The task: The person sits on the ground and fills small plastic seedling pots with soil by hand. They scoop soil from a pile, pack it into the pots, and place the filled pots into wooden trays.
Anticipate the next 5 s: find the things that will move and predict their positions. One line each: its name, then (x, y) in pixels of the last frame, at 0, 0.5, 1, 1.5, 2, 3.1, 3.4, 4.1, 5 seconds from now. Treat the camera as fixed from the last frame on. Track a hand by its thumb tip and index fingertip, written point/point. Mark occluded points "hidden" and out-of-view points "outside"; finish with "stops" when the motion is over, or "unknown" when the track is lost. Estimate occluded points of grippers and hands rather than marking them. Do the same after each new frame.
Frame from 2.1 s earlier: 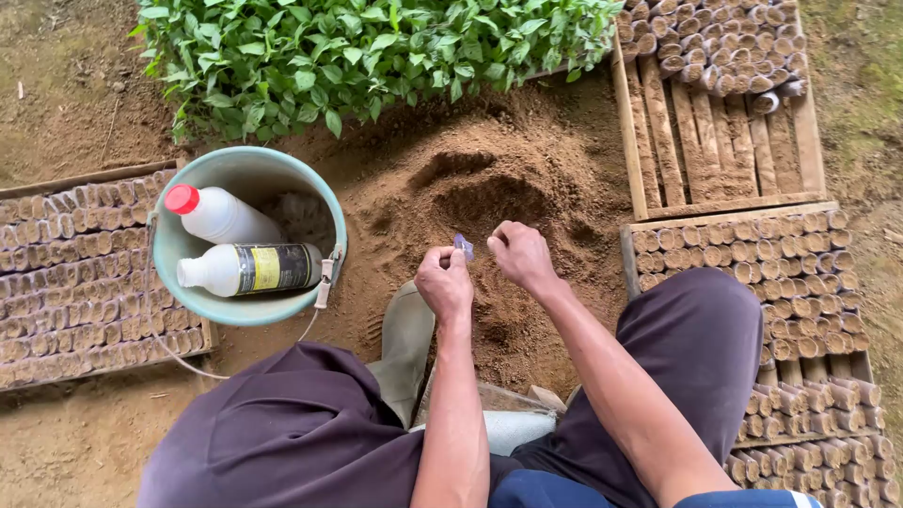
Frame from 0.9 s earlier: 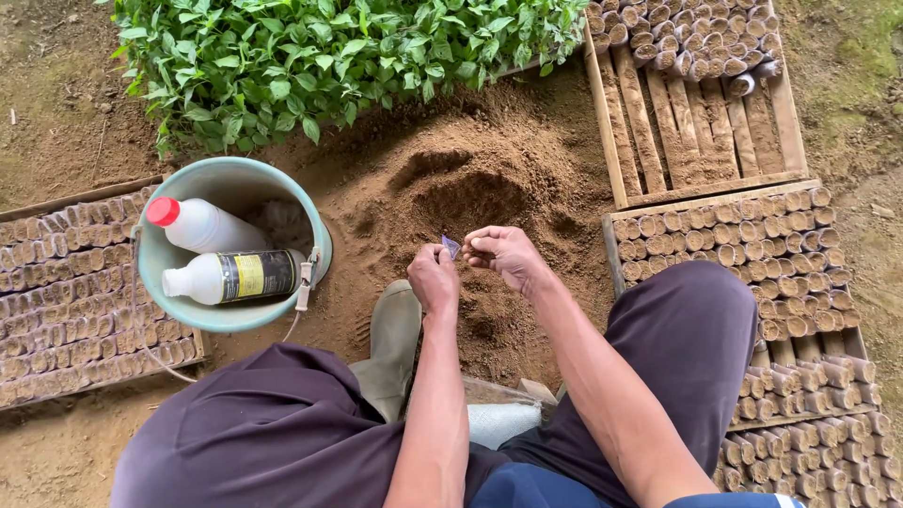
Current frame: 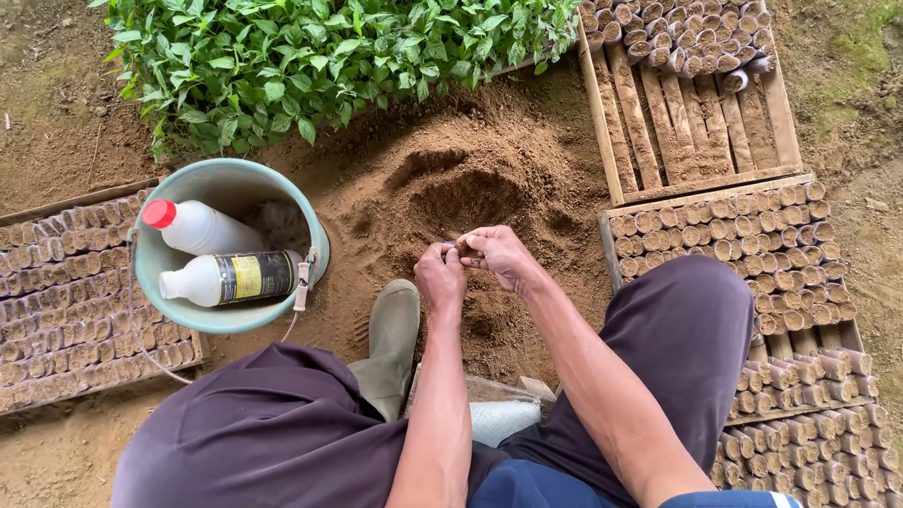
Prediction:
small clear plastic seedling pot: (456, 248) (460, 253) (458, 253) (454, 251) (456, 246) (451, 266) (448, 262) (446, 263) (454, 270)
left hand: (449, 254)/(456, 251) (454, 257)/(459, 252) (455, 254)/(458, 251) (453, 269)/(457, 268) (438, 274)/(440, 277) (449, 246)/(452, 236) (442, 247)/(446, 240) (442, 246)/(448, 243) (453, 254)/(455, 249)
right hand: (467, 239)/(457, 241) (499, 258)/(496, 265) (466, 255)/(467, 248) (468, 251)/(468, 241) (457, 257)/(462, 250) (453, 277)/(442, 268) (458, 274)/(462, 273) (449, 283)/(445, 275) (455, 282)/(452, 271)

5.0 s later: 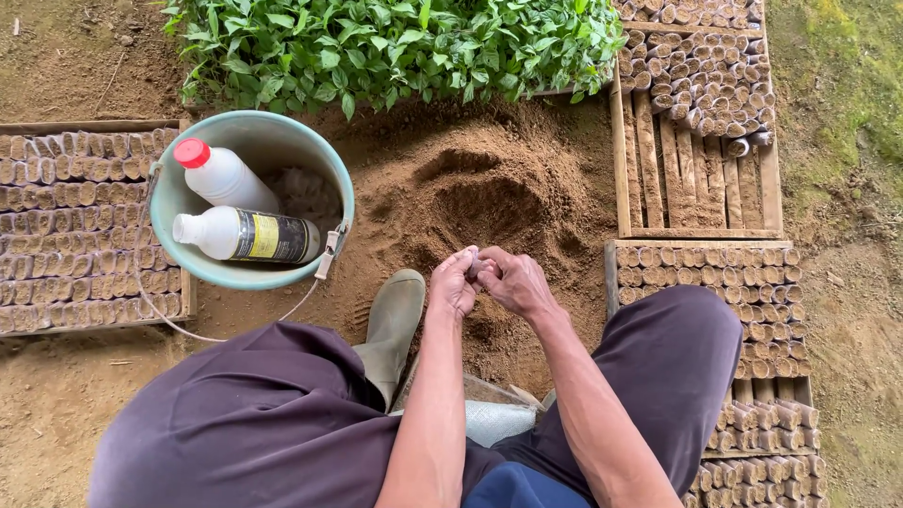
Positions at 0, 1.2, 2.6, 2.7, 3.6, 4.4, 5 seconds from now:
small clear plastic seedling pot: (476, 267) (474, 259) (449, 260) (447, 256) (447, 253) (456, 256) (459, 259)
left hand: (472, 253)/(473, 248) (463, 253)/(468, 244) (443, 249)/(450, 246) (439, 246)/(447, 244) (436, 247)/(442, 243) (445, 247)/(451, 244) (450, 250)/(455, 247)
right hand: (481, 277)/(480, 266) (480, 267)/(480, 272) (475, 237)/(474, 227) (468, 229)/(467, 223) (468, 221)/(473, 204) (472, 277)/(470, 283) (496, 244)/(491, 242)

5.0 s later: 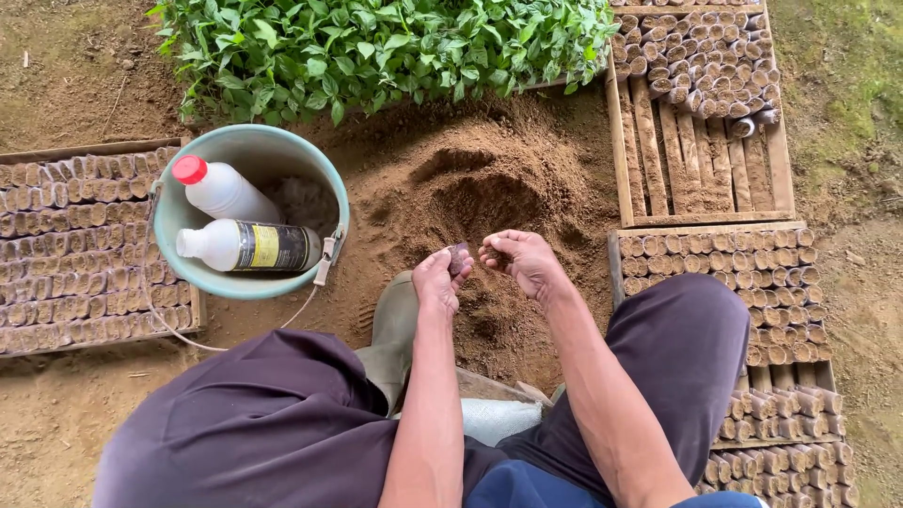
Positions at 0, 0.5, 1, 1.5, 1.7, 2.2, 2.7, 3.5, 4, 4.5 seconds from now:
right hand: (491, 243)/(486, 242) (482, 245)/(480, 244) (473, 265)/(479, 255) (486, 253)/(488, 251) (484, 244)/(483, 246) stops

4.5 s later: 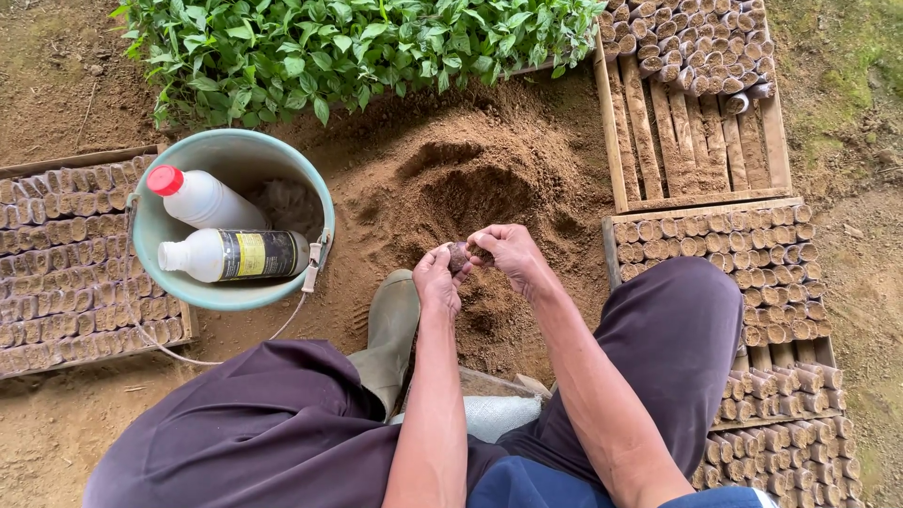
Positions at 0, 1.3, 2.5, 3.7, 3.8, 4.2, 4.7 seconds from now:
right hand: (474, 239)/(467, 243) (478, 238)/(469, 241) (485, 237)/(478, 234) (467, 262)/(460, 254) (463, 262)/(457, 253) (473, 242)/(472, 242) (482, 237)/(484, 240)

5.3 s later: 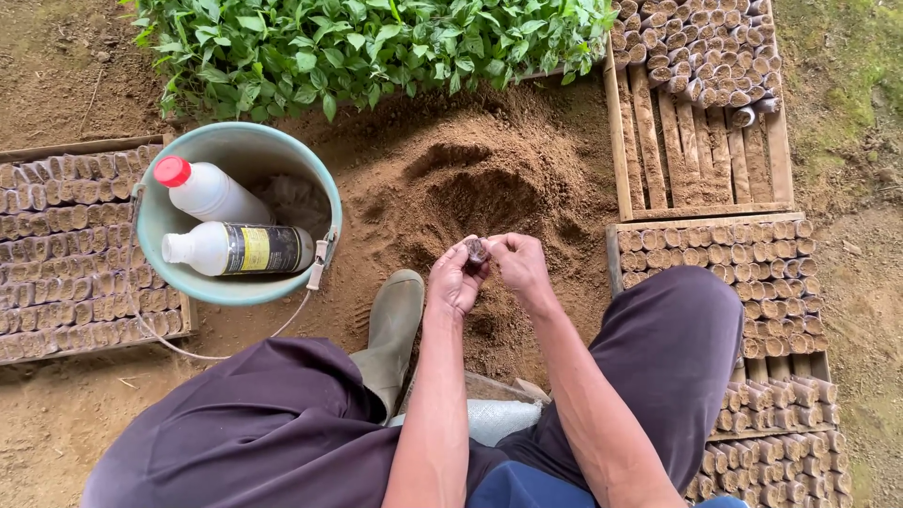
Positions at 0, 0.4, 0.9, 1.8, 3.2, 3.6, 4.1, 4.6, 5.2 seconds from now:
small clear plastic seedling pot: (476, 254) (471, 255) (470, 254) (457, 254) (469, 255) stops
left hand: (465, 246)/(472, 238) (464, 246)/(471, 240) (462, 246)/(468, 241) (447, 247)/(456, 241) (456, 248)/(464, 243) stops
right hand: (487, 244)/(483, 252) (491, 259)/(478, 250) (485, 263)/(474, 255) (471, 304)/(476, 290) (489, 237)/(485, 239) (488, 239)/(485, 238) (485, 242)/(483, 239) (483, 254)/(488, 247) (492, 251)/(490, 249)

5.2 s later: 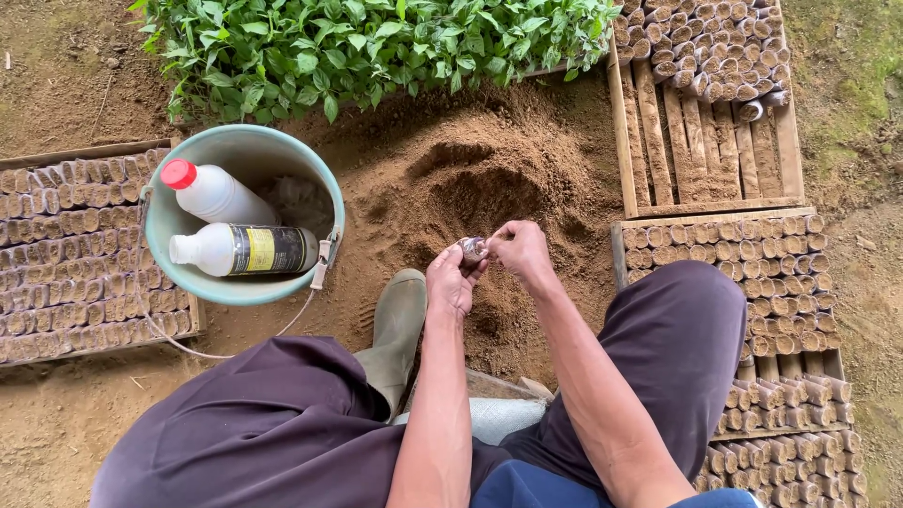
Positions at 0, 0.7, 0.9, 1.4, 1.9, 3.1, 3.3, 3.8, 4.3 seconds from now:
small clear plastic seedling pot: (473, 253) (471, 251) (472, 251) (471, 253) (471, 247) (468, 248) (455, 248) (449, 229) (461, 238)
left hand: (458, 246)/(465, 242) (459, 244)/(467, 240) (460, 244)/(468, 240) (461, 244)/(467, 242) (462, 241)/(467, 239) (458, 239)/(464, 233) (443, 240)/(452, 235) (436, 220)/(447, 210) (442, 227)/(453, 216)
right hand: (493, 248)/(491, 246) (490, 234)/(483, 232) (491, 232)/(483, 233) (493, 235)/(483, 236) (484, 256)/(480, 241) (482, 255)/(475, 253) (490, 238)/(488, 227) (455, 267)/(453, 243) (490, 255)/(490, 252)

